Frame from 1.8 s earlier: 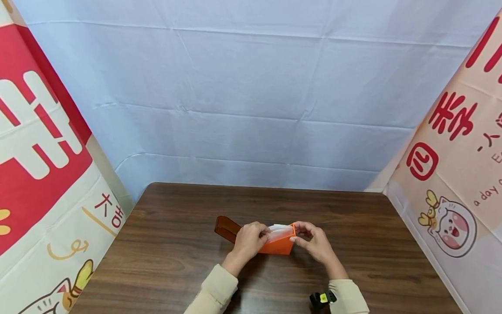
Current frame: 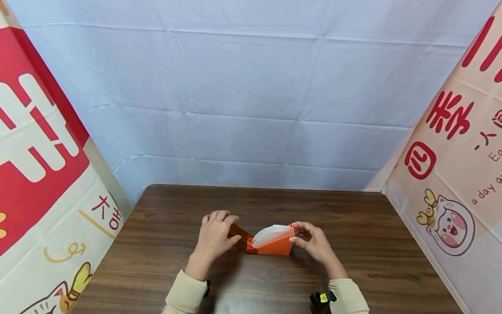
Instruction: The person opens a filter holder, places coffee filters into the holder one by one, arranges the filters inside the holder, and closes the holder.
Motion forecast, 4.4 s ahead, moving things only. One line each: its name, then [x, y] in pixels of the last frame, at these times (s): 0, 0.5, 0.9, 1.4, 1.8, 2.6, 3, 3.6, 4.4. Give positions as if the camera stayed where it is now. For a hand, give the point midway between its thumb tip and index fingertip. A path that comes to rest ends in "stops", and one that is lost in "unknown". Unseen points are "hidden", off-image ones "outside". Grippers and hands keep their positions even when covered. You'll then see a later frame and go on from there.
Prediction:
translucent brown hinged lid of the filter holder: [237, 235] [236, 235] [236, 235] [234, 234] [234, 233] [237, 232] [239, 229] [243, 229] [252, 228]
left hand: [245, 227] [236, 227] [233, 228] [232, 227] [231, 229] [240, 226] [244, 224] [250, 224] [261, 225]

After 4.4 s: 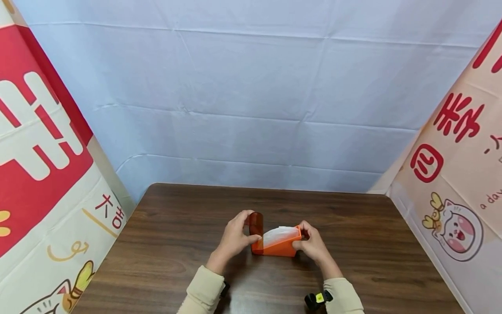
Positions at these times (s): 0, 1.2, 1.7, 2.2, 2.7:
translucent brown hinged lid of the filter holder: [256, 230] [271, 230] [277, 232] [282, 235] [284, 236]
left hand: [264, 226] [282, 229] [286, 230] [292, 233] [293, 233]

